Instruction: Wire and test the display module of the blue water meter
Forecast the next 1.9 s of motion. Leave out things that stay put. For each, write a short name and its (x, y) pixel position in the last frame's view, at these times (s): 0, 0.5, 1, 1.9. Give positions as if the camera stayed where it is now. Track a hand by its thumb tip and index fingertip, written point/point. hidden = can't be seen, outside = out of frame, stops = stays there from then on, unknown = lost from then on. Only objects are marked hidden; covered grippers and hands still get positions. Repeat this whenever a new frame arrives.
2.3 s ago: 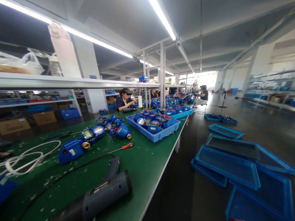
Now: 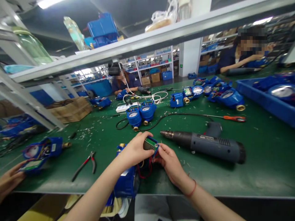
right hand: (158, 147)/(154, 148) (158, 148)/(153, 149) (158, 148)/(154, 151) (165, 145)/(157, 153)

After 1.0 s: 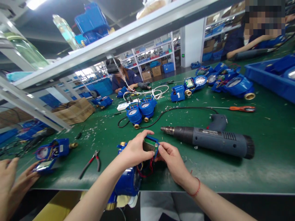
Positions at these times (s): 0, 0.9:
right hand: (156, 146)/(153, 149) (164, 143)/(157, 150)

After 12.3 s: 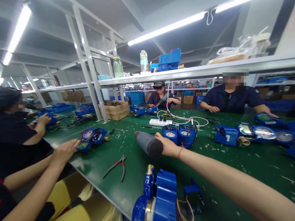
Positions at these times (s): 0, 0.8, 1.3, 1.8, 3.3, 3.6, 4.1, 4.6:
grey heat gun: hidden (133, 153) (144, 151) stops
display module in blue frame: (194, 195) (194, 195) (194, 195) (194, 199) (203, 210) (203, 211) (201, 212) (201, 212)
left hand: (84, 147)/(85, 145) (99, 148)/(109, 145) (117, 152)/(113, 155) unknown

